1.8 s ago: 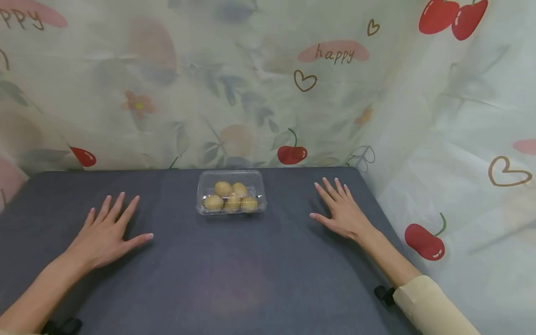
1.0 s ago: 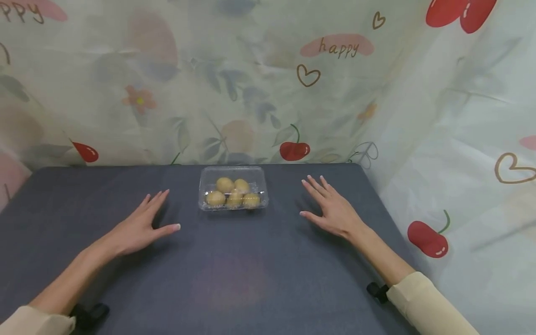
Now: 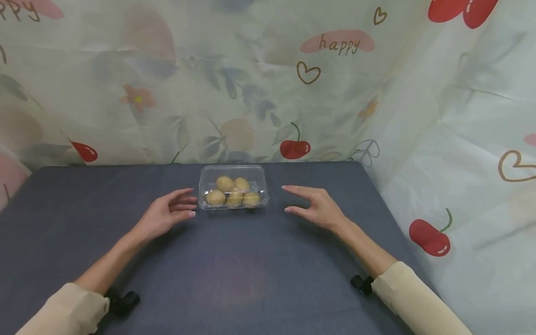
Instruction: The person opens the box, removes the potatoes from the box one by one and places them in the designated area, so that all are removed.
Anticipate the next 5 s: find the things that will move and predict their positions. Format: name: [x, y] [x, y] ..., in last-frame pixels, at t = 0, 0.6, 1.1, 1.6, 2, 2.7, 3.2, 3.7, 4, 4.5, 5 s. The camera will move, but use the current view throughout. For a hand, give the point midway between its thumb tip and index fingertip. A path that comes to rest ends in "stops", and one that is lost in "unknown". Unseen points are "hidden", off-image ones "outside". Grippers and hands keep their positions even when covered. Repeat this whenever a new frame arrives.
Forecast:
left hand: [198, 200] [204, 201] [205, 202] [206, 205] [206, 205] [207, 206] [204, 198] stops
right hand: [284, 199] [277, 198] [270, 198] [267, 200] [264, 201] [265, 201] [265, 202] [267, 197] [267, 195] [266, 191] [266, 189]

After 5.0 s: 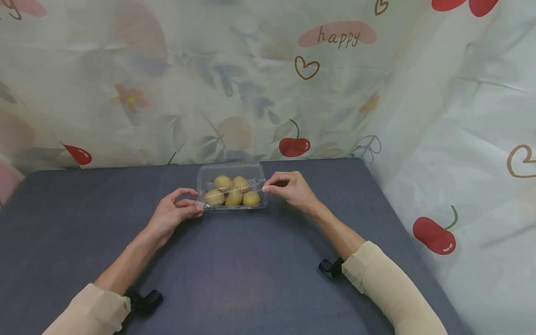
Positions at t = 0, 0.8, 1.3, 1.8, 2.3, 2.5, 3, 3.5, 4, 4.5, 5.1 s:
right hand: [265, 189] [263, 184] [263, 189] [261, 185] [268, 169] [267, 165] [266, 148] [263, 137] [266, 131] [268, 131] [262, 148]

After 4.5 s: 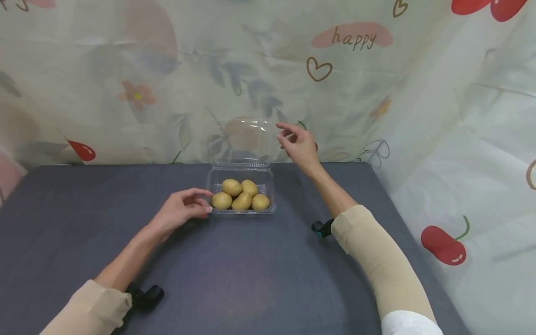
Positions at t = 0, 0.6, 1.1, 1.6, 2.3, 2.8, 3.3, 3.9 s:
right hand: [277, 132] [270, 149] [259, 161] [249, 169] [239, 177] [235, 180] [230, 185] [230, 185]

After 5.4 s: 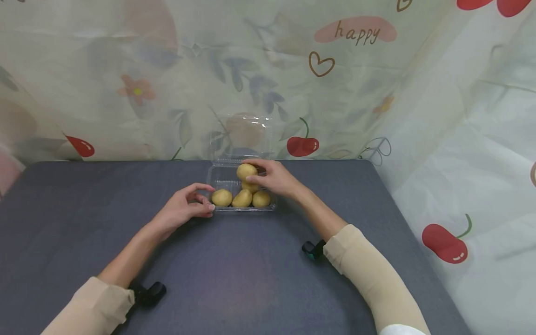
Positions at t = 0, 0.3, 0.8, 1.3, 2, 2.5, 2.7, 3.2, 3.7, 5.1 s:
round yellow potato: [246, 172] [252, 172] [267, 168] [280, 167] [296, 172] [301, 171] [301, 170] [303, 170] [300, 173] [297, 171]
right hand: [245, 171] [251, 170] [265, 168] [278, 166] [293, 170] [297, 169] [297, 169] [298, 168] [297, 170] [297, 161]

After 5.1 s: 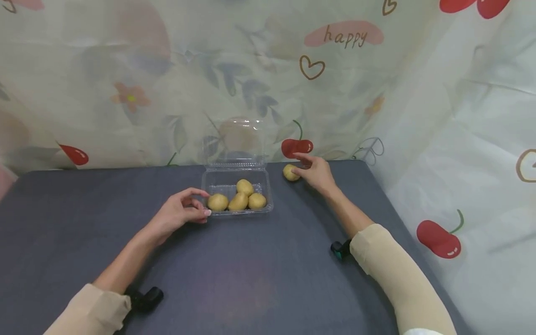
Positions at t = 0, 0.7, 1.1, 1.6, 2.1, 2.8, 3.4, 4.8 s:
oblong yellow potato: [238, 202] [238, 202] [238, 202] [238, 202] [238, 202] [238, 202] [238, 203] [253, 187]
right hand: [291, 163] [279, 167] [271, 172] [259, 181] [247, 191] [241, 199] [237, 202] [252, 188]

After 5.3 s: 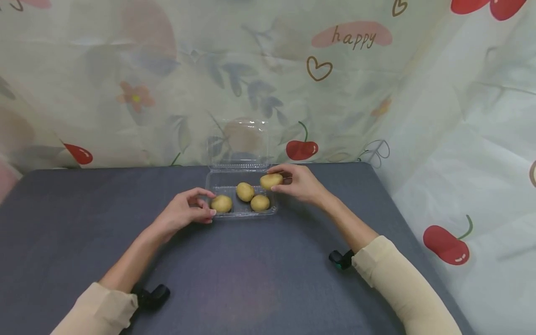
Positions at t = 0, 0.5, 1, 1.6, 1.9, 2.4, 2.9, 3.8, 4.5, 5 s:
oblong yellow potato: [271, 181] [287, 172] [298, 167] [307, 166] [310, 165] [314, 165] [312, 169] stops
right hand: [270, 181] [285, 172] [295, 166] [303, 164] [306, 163] [310, 163] [307, 166] [310, 166] [309, 162] [301, 168]

